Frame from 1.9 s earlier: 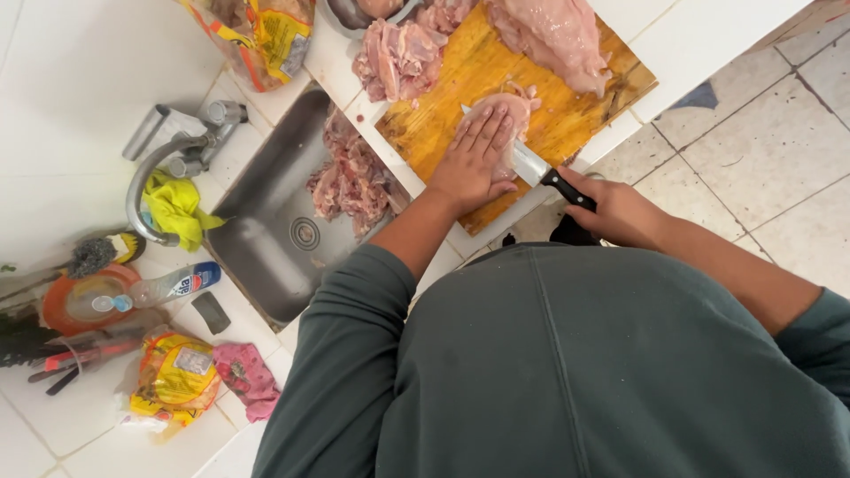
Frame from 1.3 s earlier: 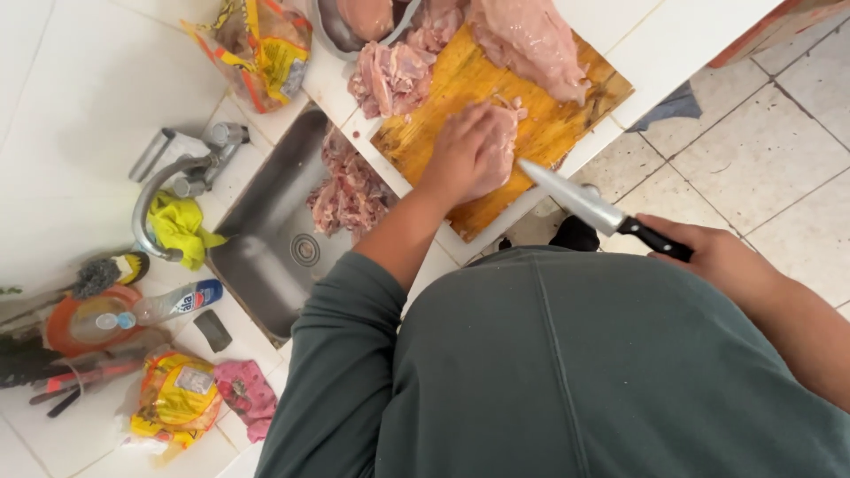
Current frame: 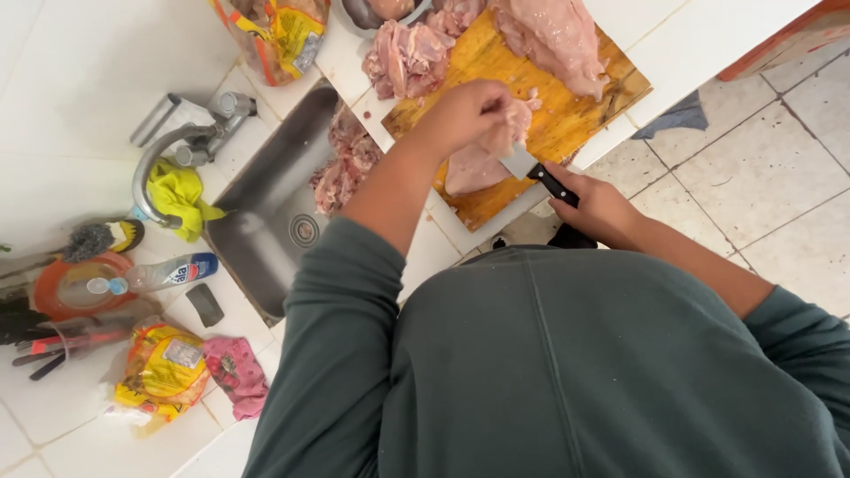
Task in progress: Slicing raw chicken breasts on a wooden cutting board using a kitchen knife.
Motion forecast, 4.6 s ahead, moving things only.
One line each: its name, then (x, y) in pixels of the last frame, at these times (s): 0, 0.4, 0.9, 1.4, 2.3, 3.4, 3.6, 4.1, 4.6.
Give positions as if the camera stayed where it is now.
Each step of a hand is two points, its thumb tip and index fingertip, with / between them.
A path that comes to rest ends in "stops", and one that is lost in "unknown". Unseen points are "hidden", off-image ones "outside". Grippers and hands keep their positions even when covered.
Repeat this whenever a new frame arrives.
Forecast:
black-handled kitchen knife: (523, 165) (520, 156) (517, 143) (528, 169) (628, 213) (512, 168) (513, 171) (508, 156) (511, 168)
raw chicken breast piece: (486, 149) (495, 136) (500, 133) (500, 134) (498, 159) (485, 148) (492, 141) (496, 131) (497, 133)
left hand: (501, 125)/(506, 111) (518, 199)/(509, 127) (519, 201)/(513, 126) (518, 199)/(515, 127) (507, 134)/(515, 125) (487, 140)/(487, 119) (517, 123)/(533, 90) (516, 204)/(510, 132) (515, 196)/(514, 134)
right hand: (550, 203)/(545, 160) (554, 203)/(547, 160) (554, 179)/(543, 144) (569, 213)/(558, 171) (682, 267)/(665, 223) (541, 204)/(534, 164) (541, 211)/(534, 168) (542, 196)/(534, 157) (546, 209)/(539, 172)

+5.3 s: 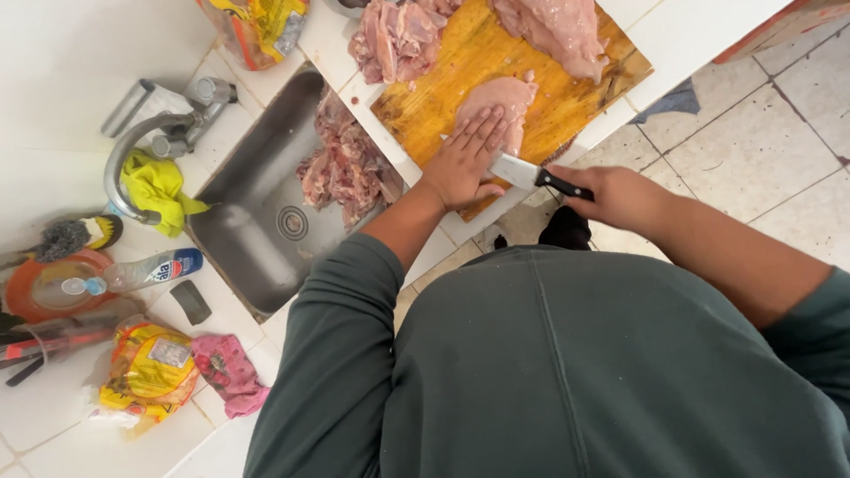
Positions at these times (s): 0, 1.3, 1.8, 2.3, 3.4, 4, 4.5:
black-handled kitchen knife: (519, 170) (527, 193) (503, 180) (509, 202) (654, 223) (670, 102) (664, 59)
raw chicken breast piece: (491, 119) (492, 118) (492, 116) (495, 117) (503, 139) (471, 198) (471, 198)
thin raw chicken slice: hidden hidden hidden hidden (501, 134) (490, 120) (529, 89)
left hand: (510, 199)/(508, 121) (513, 209)/(508, 119) (513, 192)/(510, 119) (513, 189)/(510, 118) (486, 174)/(495, 155) (469, 83)/(480, 80) (497, 46)/(513, 32)
right hand: (567, 205)/(549, 170) (572, 228)/(551, 185) (540, 215)/(522, 176) (556, 233)/(535, 194) (694, 284)/(691, 239) (721, 182)/(722, 117) (714, 151)/(724, 79)

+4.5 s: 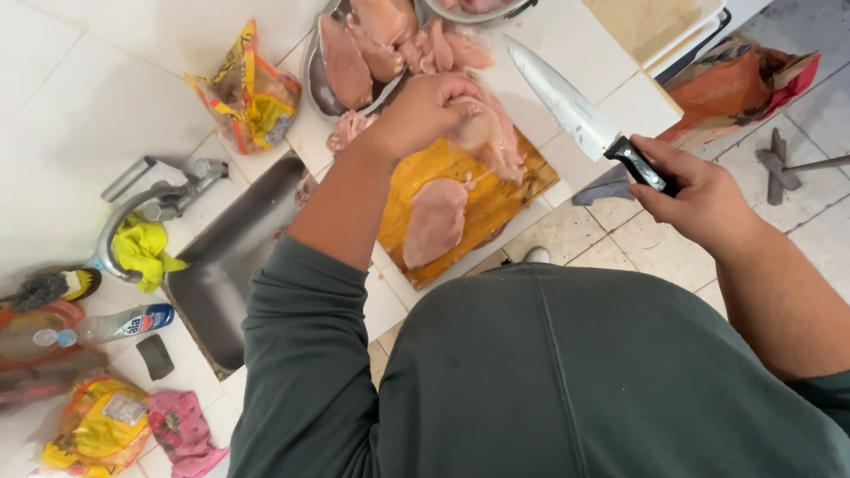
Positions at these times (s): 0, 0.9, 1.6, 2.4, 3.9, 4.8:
black-handled kitchen knife: (591, 127) (589, 129) (548, 196) (532, 192) (500, 187) (507, 196)
raw chicken breast piece: (436, 220) (436, 220) (456, 184) (463, 185) stops
thin raw chicken slice: (478, 125) (497, 89) stops
left hand: (466, 112)/(478, 103) (448, 143)/(449, 128) (484, 238)/(483, 199) (494, 227)/(475, 183) (490, 235)/(483, 181) (490, 238)/(485, 179)
right hand: (636, 196)/(636, 143) (630, 198)/(628, 145) (587, 246)/(579, 208) (561, 236)/(560, 201) (530, 230)/(528, 197) (536, 242)/(537, 207)

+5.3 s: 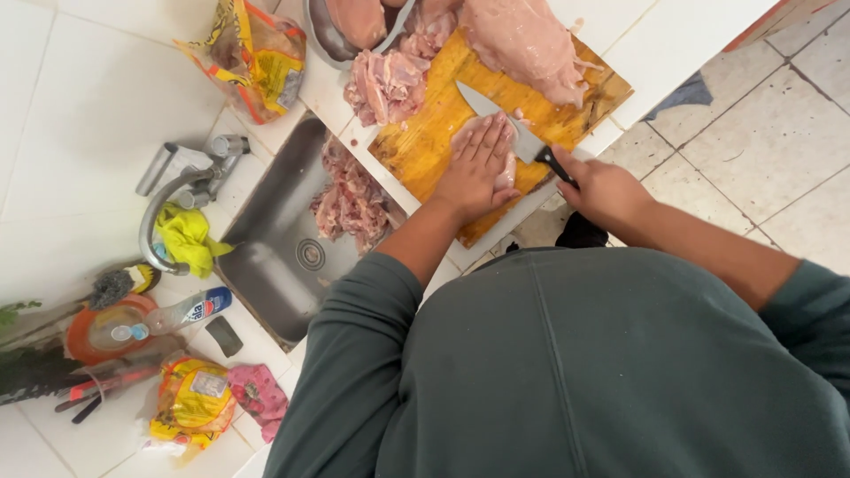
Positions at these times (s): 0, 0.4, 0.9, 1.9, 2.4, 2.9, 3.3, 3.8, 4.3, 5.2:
black-handled kitchen knife: (522, 139) (570, 188) (613, 193) (535, 152) (534, 150) (519, 129) (531, 149) (556, 173) (535, 149) (539, 159)
raw chicken breast piece: (482, 154) (486, 154) (492, 178) (489, 176) (489, 158) (489, 150) stops
left hand: (524, 198)/(510, 129) (521, 189)/(510, 127) (504, 143)/(525, 124) (495, 149)/(498, 139) (525, 193)/(507, 140) (521, 189)/(516, 142) (521, 178)/(515, 137) (510, 171)/(506, 128) (515, 157)/(517, 114) (514, 151)/(515, 111)
right hand: (559, 189)/(555, 148) (622, 235)/(606, 196) (666, 244)/(651, 199) (581, 198)/(570, 156) (574, 198)/(565, 152) (557, 177)/(551, 136) (569, 197)/(564, 158) (594, 221)/(589, 175) (568, 197)/(567, 157) (574, 207)/(570, 165)

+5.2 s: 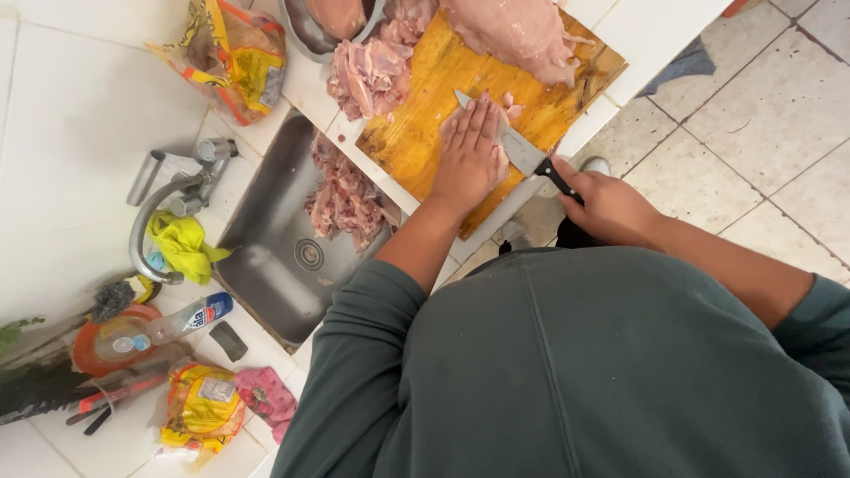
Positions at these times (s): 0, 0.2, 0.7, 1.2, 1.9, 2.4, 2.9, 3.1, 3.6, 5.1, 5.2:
black-handled kitchen knife: (523, 154) (528, 161) (564, 208) (599, 202) (523, 153) (516, 147) (515, 144) (526, 147) (509, 137) (546, 186) (561, 198)
raw chicken breast piece: (475, 143) (476, 142) (476, 146) (476, 175) (477, 173) (479, 169) (478, 151) (478, 148) (477, 144) (483, 151) (483, 151)
left hand: (497, 148)/(495, 106) (497, 148)/(495, 106) (495, 150)/(489, 107) (489, 144)/(498, 130) (470, 153)/(473, 141) (467, 157)/(471, 146) (514, 191)/(491, 133) (515, 195)/(489, 131) (518, 195)/(490, 128) (508, 178)/(494, 129) (509, 178)/(492, 129)
right hand: (561, 201)/(556, 158) (569, 210)/(562, 166) (619, 260)/(601, 215) (645, 253)/(632, 211) (571, 198)/(561, 157) (559, 195)/(553, 153) (556, 185)/(545, 140) (576, 186)/(563, 146) (554, 179)/(542, 139) (606, 227)/(583, 189) (620, 239)/(596, 199)

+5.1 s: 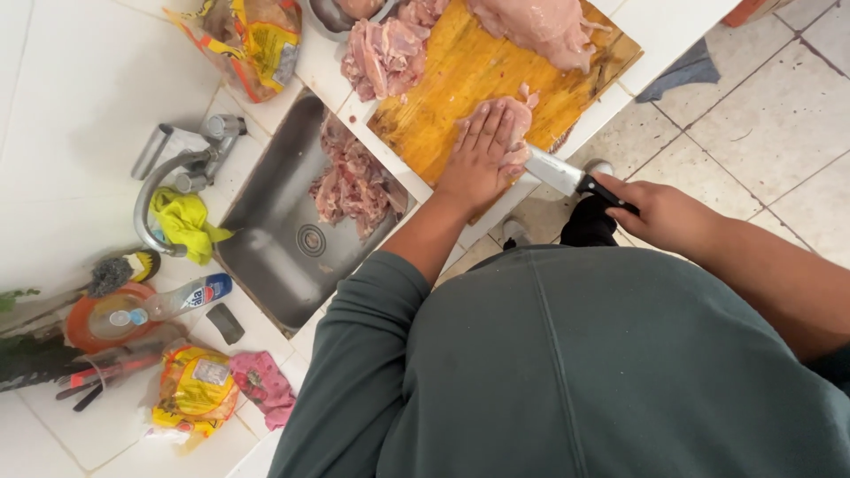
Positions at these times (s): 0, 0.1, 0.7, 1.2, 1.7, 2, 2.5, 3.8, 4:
black-handled kitchen knife: (558, 173) (573, 185) (643, 195) (602, 172) (536, 138) (539, 155) (531, 135) (543, 173) (540, 169)
raw chicken breast piece: (497, 135) (497, 135) (505, 156) (502, 154) (497, 149) (505, 134) (509, 124) (505, 115) (502, 113)
left hand: (519, 165)/(509, 114) (520, 164)/(507, 113) (513, 133)/(526, 118) (510, 146)/(510, 121) (501, 125)/(497, 118) (520, 129)/(514, 97) (532, 209)/(532, 133) (533, 199)/(529, 124) (531, 201)/(526, 124)
right hand: (616, 216)/(595, 177) (629, 228)/(607, 188) (695, 246)/(682, 202) (648, 224)/(641, 181) (576, 182)/(569, 140) (573, 200)/(568, 160) (557, 185)/(556, 142) (573, 224)/(574, 177) (571, 219)/(572, 174)

